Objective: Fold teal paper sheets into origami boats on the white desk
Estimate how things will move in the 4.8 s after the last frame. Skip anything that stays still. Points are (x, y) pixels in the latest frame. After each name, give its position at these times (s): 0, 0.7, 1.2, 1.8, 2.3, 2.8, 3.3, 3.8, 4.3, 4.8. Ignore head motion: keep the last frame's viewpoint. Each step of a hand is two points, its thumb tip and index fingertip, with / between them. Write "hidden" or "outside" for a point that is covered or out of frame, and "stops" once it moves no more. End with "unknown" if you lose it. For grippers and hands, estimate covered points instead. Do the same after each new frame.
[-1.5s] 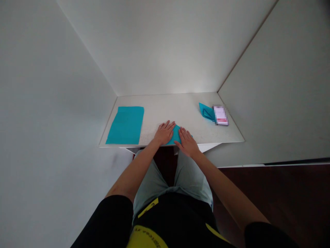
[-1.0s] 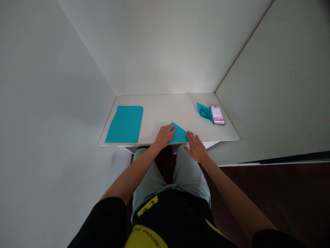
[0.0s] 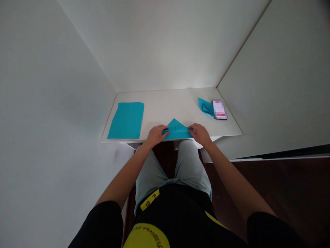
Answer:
left hand: (168, 132)/(169, 128) (175, 142)/(175, 131) (163, 140)/(167, 135) (162, 128)/(161, 124) (162, 138)/(164, 128) (163, 134)/(163, 131) (164, 136)/(165, 131) (162, 131)/(163, 126) (161, 131)/(162, 123) (162, 131)/(165, 130)
right hand: (188, 129)/(187, 129) (179, 140)/(179, 128) (190, 138)/(186, 134) (187, 124)/(188, 121) (171, 144)/(169, 131) (170, 146)/(169, 133) (183, 142)/(180, 132) (184, 132)/(184, 132) (183, 128)/(184, 124) (188, 131)/(182, 127)

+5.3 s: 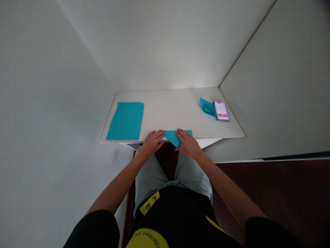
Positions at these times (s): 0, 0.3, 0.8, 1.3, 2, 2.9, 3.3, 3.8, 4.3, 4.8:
teal folded paper boat: (174, 137) (178, 140) (175, 128) (175, 127) (176, 133) (182, 126) (178, 133) (175, 129) (175, 128) (174, 126)
left hand: (163, 141)/(167, 134) (164, 141)/(168, 139) (163, 130)/(162, 130) (165, 140)/(168, 132) (165, 139)/(166, 138) (171, 137)/(170, 135) (172, 134)/(171, 123) (169, 129)/(169, 123) (167, 128)/(169, 124) (173, 134)/(175, 127)
right hand: (181, 145)/(176, 131) (190, 139)/(186, 134) (188, 129)/(187, 129) (188, 128)/(186, 128) (189, 138)/(186, 135) (189, 123)/(188, 116) (182, 124)/(178, 116) (184, 128)/(179, 123) (185, 128)/(179, 124) (172, 133)/(171, 123)

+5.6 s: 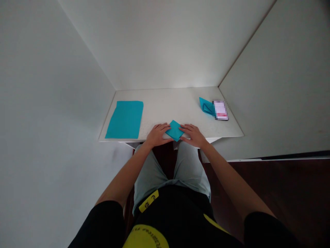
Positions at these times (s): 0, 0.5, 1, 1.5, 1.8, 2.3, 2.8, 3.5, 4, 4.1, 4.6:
teal folded paper boat: (175, 130) (175, 130) (172, 131) (174, 130) (175, 133) (174, 129) (174, 132) (175, 135) (176, 123) stops
left hand: (172, 139)/(172, 128) (168, 129)/(169, 128) (167, 131)/(173, 126) (172, 141)/(172, 126) (169, 137)/(171, 134) (166, 127)/(167, 128) (166, 139)/(171, 131) (168, 139)/(170, 135) (172, 128)/(171, 130) (172, 129)/(171, 130) (173, 130)/(171, 123)
right hand: (180, 138)/(178, 128) (183, 128)/(183, 126) (177, 134)/(172, 128) (181, 138)/(179, 127) (182, 137)/(179, 135) (182, 126)/(180, 126) (179, 131)/(174, 127) (181, 140)/(180, 130) (178, 129)/(178, 126) stops

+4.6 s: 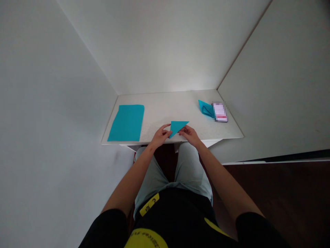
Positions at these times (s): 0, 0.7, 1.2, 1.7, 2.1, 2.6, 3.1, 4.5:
left hand: (173, 132)/(171, 126) (173, 133)/(172, 126) (177, 138)/(177, 126) (169, 129)/(171, 126) (172, 131)/(172, 130) (171, 135)/(171, 130) (170, 137)/(170, 130) (174, 126)/(173, 127)

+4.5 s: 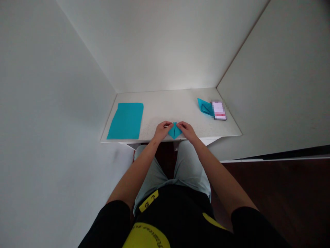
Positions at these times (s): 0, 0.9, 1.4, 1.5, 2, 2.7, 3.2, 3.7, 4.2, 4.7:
teal folded paper boat: (175, 131) (175, 127) (175, 128) (175, 128) (171, 129) (172, 129) (177, 129) (203, 111) (199, 113) (199, 113)
left hand: (173, 124)/(173, 125) (172, 134)/(169, 125) (170, 131)/(170, 124) (168, 131)/(171, 125) (174, 141)/(173, 131) (165, 132)/(163, 125) (170, 131)/(169, 125) (167, 132)/(163, 123) (163, 131)/(160, 123) (139, 144)/(139, 136)
right hand: (176, 124)/(176, 127) (186, 121)/(185, 122) (177, 127)/(183, 117) (177, 127)/(185, 116) (171, 135)/(170, 126) (182, 129)/(183, 121) (188, 132)/(186, 132) (208, 117)/(206, 116) (206, 117)/(208, 112) (187, 127)/(188, 124)

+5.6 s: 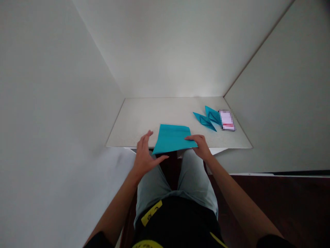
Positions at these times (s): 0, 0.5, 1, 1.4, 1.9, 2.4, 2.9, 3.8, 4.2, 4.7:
teal paper sheet: (173, 138) (182, 126) (175, 131) (174, 132) (176, 134) (175, 140) (174, 137) (176, 136) (174, 135) (171, 139)
left hand: (167, 155)/(154, 131) (166, 125)/(164, 126) (160, 129)/(159, 129) (160, 130)/(159, 127) (160, 132)/(161, 127) (166, 136)/(169, 130) (171, 136)/(167, 125) (174, 140)/(173, 129) (172, 142)/(174, 140) (164, 138)/(149, 127)
right hand: (191, 143)/(184, 139) (193, 123)/(191, 120) (188, 131)/(189, 128) (189, 131)/(190, 123) (190, 130)/(190, 129) (181, 133)/(177, 128) (179, 133)/(179, 124) (184, 135)/(183, 126) (195, 129)/(192, 123) (189, 131)/(190, 126)

